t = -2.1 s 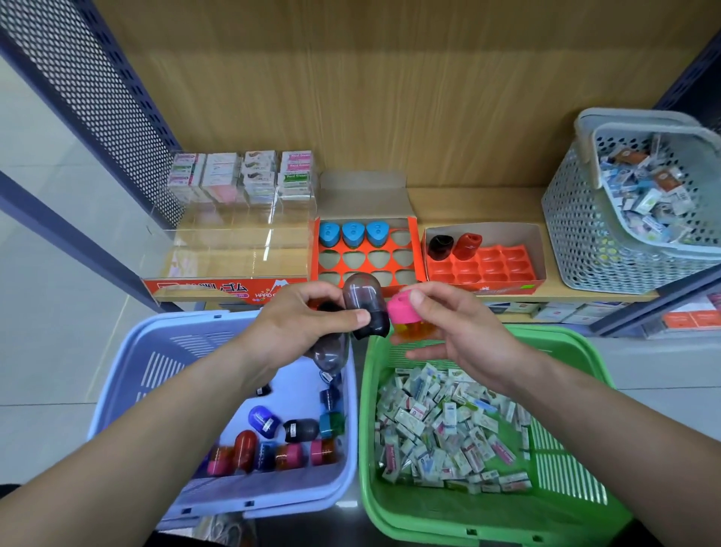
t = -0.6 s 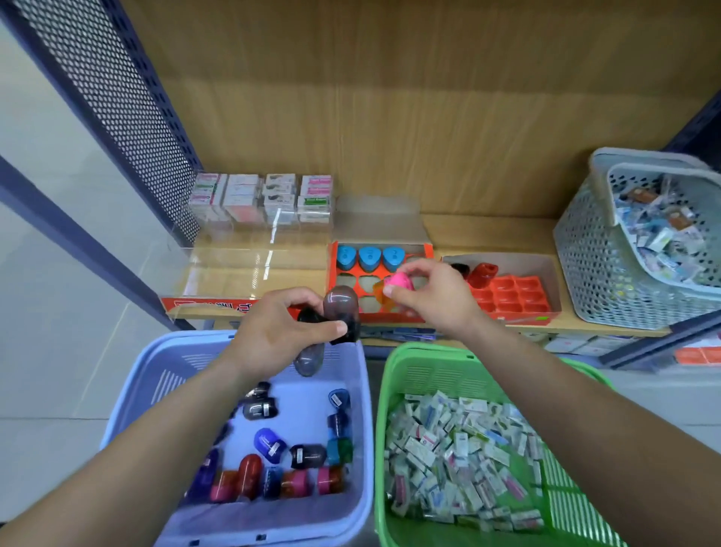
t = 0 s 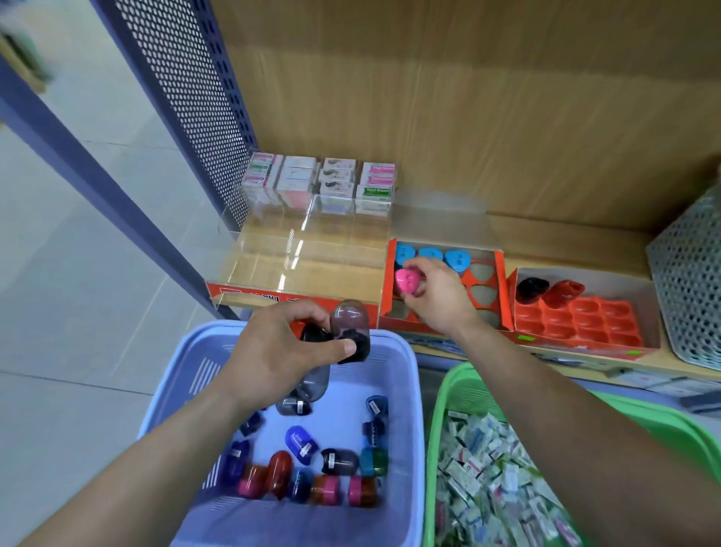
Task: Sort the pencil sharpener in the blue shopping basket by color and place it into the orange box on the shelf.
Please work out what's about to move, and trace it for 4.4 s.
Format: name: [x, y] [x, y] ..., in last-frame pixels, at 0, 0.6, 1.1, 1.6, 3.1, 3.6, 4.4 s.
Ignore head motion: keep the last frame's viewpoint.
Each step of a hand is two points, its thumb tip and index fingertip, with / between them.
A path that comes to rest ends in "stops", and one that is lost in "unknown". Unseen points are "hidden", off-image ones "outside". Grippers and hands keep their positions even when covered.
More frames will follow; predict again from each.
black pencil sharpener: [350, 329] [385, 320] [497, 327] [585, 333] [534, 303] stops
black pencil sharpener: [313, 374] [349, 365] [417, 363] [506, 380] [583, 355] [555, 315] [535, 320]
red pencil sharpener: hidden hidden hidden hidden [506, 322] [470, 331] [488, 326]
left hand: [353, 342]/[330, 341] [390, 337]/[373, 333] [457, 337]/[445, 324] [550, 360]/[540, 346] [497, 333]/[523, 307] [471, 351]/[471, 315] [481, 337]/[479, 307]
right hand: [404, 298]/[403, 266] [404, 304]/[387, 294] [507, 322]/[507, 314] [612, 343]/[608, 317] [584, 373]/[587, 328] [559, 330]/[559, 308] [556, 322]/[545, 293]

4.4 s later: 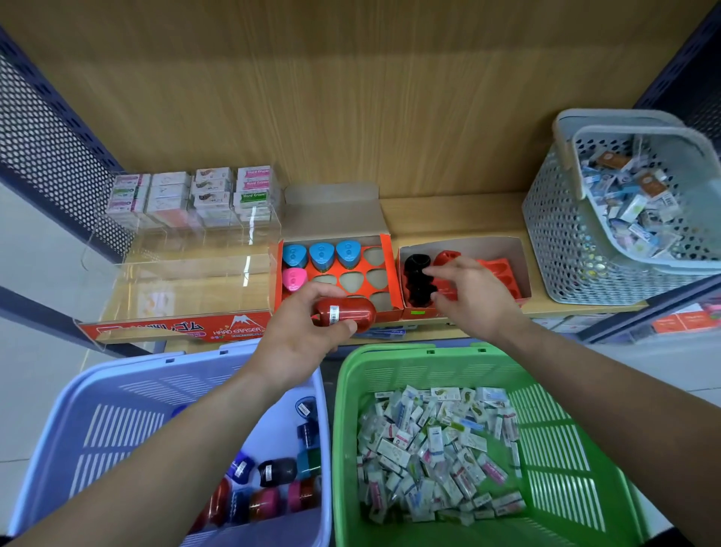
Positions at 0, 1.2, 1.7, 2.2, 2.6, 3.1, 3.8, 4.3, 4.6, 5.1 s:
red pencil sharpener: [345, 314] [458, 279] [448, 276] stops
black pencil sharpener: [221, 407] [221, 407] [221, 407] [221, 407] [221, 407] [221, 407] [219, 417] [232, 420] [235, 410] [234, 386]
black pencil sharpener: [222, 429] [222, 429] [222, 429] [222, 429] [222, 429] [218, 432] [217, 434] [224, 438] [224, 431] [202, 436]
violet-blue pencil sharpener: hidden hidden hidden hidden [183, 421] [183, 421] [199, 439] [199, 441] [192, 429] [152, 416]
navy triangular pencil sharpener: hidden hidden hidden hidden [162, 464] [194, 456] hidden hidden hidden [137, 472]
left hand: [353, 324]/[347, 295] [378, 333]/[372, 305] [364, 333]/[361, 307] [230, 428]/[229, 409] [172, 490]/[162, 460] [200, 467]/[192, 438] [194, 460]/[198, 422] [206, 462]/[204, 433] [206, 444]/[200, 423] [162, 445]/[169, 416]
right hand: [434, 293]/[423, 268] [470, 283]/[468, 260] [453, 287]/[445, 261] [313, 394]/[314, 372] [235, 450]/[235, 414] [221, 438]/[226, 418] [217, 442]/[208, 413] [224, 447]/[225, 412] [218, 435]/[227, 406] [189, 447]/[212, 388]

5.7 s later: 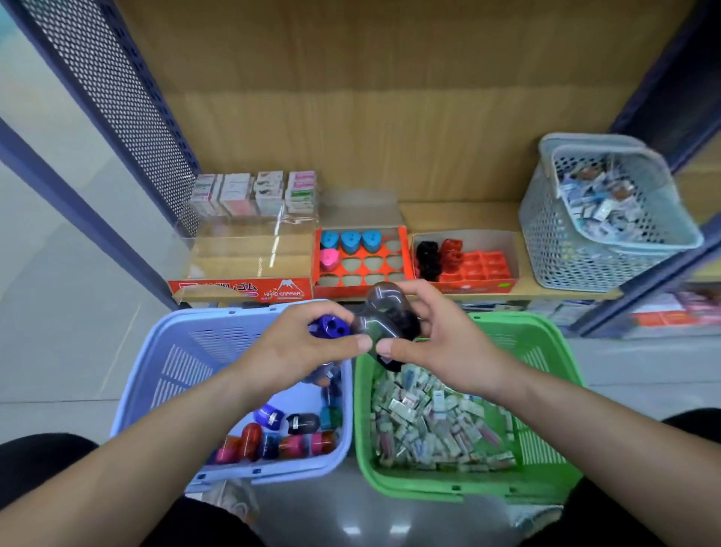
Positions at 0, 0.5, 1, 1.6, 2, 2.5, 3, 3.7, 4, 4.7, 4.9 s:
black pencil sharpener: [390, 305] [412, 278] [408, 290] [454, 286] [498, 254] [476, 251] [475, 248] stops
black pencil sharpener: [380, 336] [396, 293] [388, 296] [420, 291] [432, 280] [423, 273] [428, 263] [441, 258] [440, 259] [481, 254] [476, 259]
violet-blue pencil sharpener: [329, 327] [355, 283] [353, 282] [383, 278] [399, 266] [394, 261] [394, 253] [399, 254] [399, 261] [402, 270] [401, 267]
navy triangular pencil sharpener: [323, 371] [350, 315] [347, 314] [376, 309] hidden hidden hidden [393, 286] [392, 292] [388, 303] [386, 299]
left hand: [371, 340]/[359, 334] [391, 291]/[381, 290] [388, 291]/[380, 291] [420, 288]/[408, 287] [432, 275]/[422, 273] [423, 269]/[413, 270] [426, 257]/[416, 260] [433, 253]/[424, 256] [430, 266]/[422, 267] [415, 281]/[407, 271] [414, 278]/[408, 268]
right hand: [380, 347]/[385, 297] [398, 305]/[403, 269] [389, 315]/[386, 281] [455, 300]/[442, 280] [503, 257]/[503, 253] [482, 251]/[476, 237] [460, 250]/[452, 245] [445, 267]/[441, 252] [443, 272]/[438, 249] [488, 262]/[482, 249] [481, 265]/[473, 250]

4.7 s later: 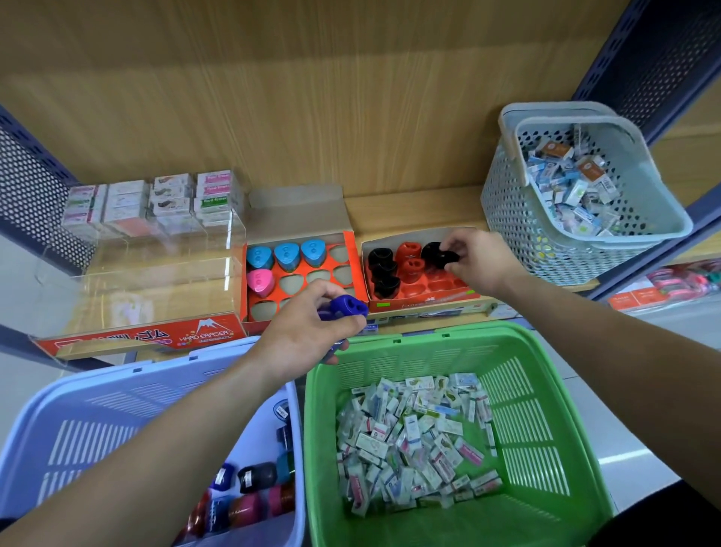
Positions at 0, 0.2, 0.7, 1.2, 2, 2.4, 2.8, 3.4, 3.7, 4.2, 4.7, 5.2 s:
violet-blue pencil sharpener: [344, 308] [340, 306] [362, 297] [384, 291] [456, 283] [472, 250] [464, 250] stops
navy triangular pencil sharpener: [330, 350] [327, 347] [343, 342] [338, 341] [340, 321] [336, 321] [335, 314] [347, 315] [360, 324] [351, 310] [318, 313] [266, 305]
left hand: [363, 316]/[352, 302] [361, 314]/[353, 301] [374, 309]/[373, 292] [371, 297]/[374, 289] [372, 334]/[369, 316] [360, 342]/[358, 314] [362, 329]/[346, 306] [379, 339]/[367, 310] [395, 357]/[380, 313] [366, 338]/[360, 292] [270, 353]/[266, 312] [203, 365]/[199, 339]
right hand: [452, 268]/[443, 252] [445, 271]/[434, 253] [388, 290]/[376, 286] [402, 289]/[390, 273] [468, 293]/[463, 276] [483, 258]/[474, 241] [472, 255]/[458, 238] [447, 274]/[438, 262] [380, 315]/[385, 318] [369, 320]/[362, 290] [320, 332]/[321, 297] [266, 326]/[263, 291]

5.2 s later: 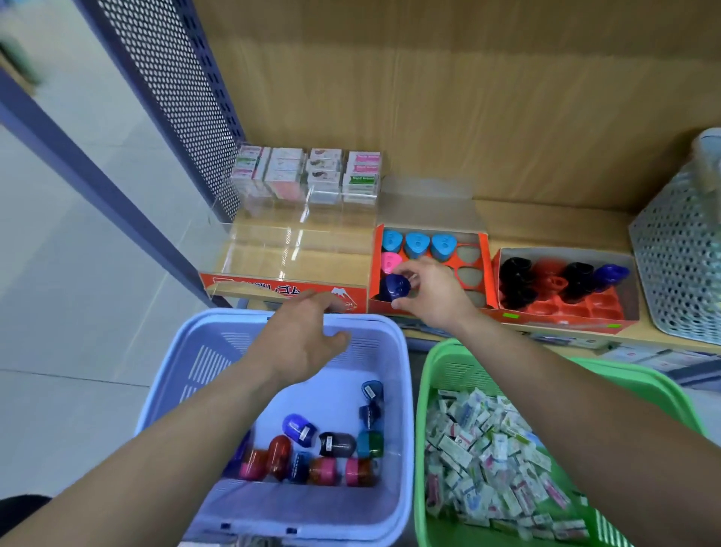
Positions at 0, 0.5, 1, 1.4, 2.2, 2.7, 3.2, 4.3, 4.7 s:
violet-blue pencil sharpener: [299, 429] [299, 429] [299, 429] [299, 429] [260, 451] [255, 451] [255, 446] [420, 374] [483, 370]
red pencil sharpener: [278, 456] [278, 456] [278, 456] [278, 456] hidden hidden [264, 473] [413, 462] [449, 436]
pink and orange pencil sharpener: [254, 464] [254, 464] [254, 464] [254, 464] [242, 465] [240, 465] hidden [359, 408] [429, 380]
left hand: [347, 330]/[343, 306] [350, 333]/[345, 311] [259, 406]/[254, 377] [209, 487]/[213, 461] [217, 471]/[217, 465] [216, 469]/[218, 466] [217, 467]/[221, 461] [398, 456]/[373, 356] [465, 440]/[437, 338]
right hand: [392, 308]/[394, 274] [383, 310]/[383, 279] [338, 397]/[338, 367] [295, 440]/[299, 405] [256, 486]/[245, 454] [245, 479]/[237, 450] [238, 477]/[240, 455] [376, 398]/[370, 373] [445, 380]/[430, 338]

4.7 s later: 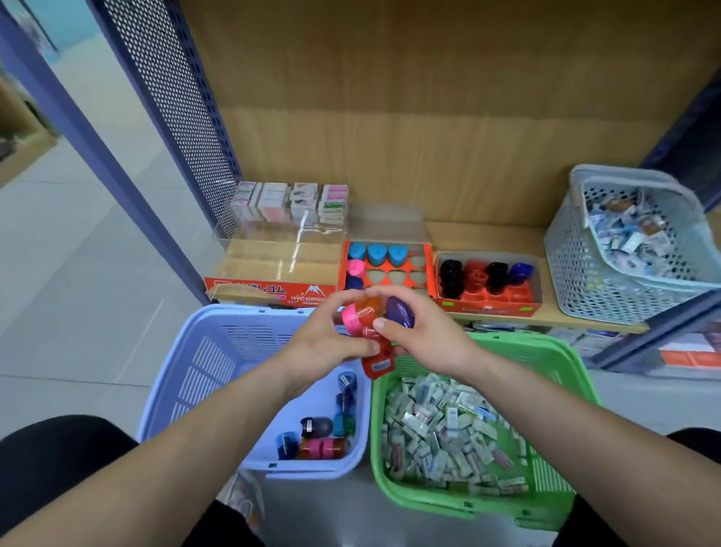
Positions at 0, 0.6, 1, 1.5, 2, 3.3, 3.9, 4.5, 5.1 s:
violet-blue pencil sharpener: [399, 312] [426, 292] [425, 292] [449, 288] [537, 301] [527, 274] stops
red pencil sharpener: [377, 355] [397, 319] [390, 307] [394, 308] [440, 317] [457, 302] [472, 289] [475, 292] [479, 287]
pink and orange pencil sharpener: [362, 316] [391, 280] [386, 272] [392, 272] [442, 284] [455, 265] [430, 272] [433, 283] [434, 284]
left hand: [384, 351]/[371, 295] [398, 317]/[400, 281] [398, 307]/[395, 269] [405, 308]/[400, 268] [448, 314]/[447, 277] [474, 297]/[462, 262] [436, 274]/[435, 267] [457, 292]/[443, 299] [455, 303]/[450, 295]
right hand: [374, 319]/[364, 292] [404, 299]/[407, 290] [410, 288]/[412, 283] [451, 302]/[458, 284] [541, 305]/[545, 293] [460, 307]/[466, 277] [466, 288]/[461, 270] [469, 298]/[462, 279] [488, 289]/[489, 273]

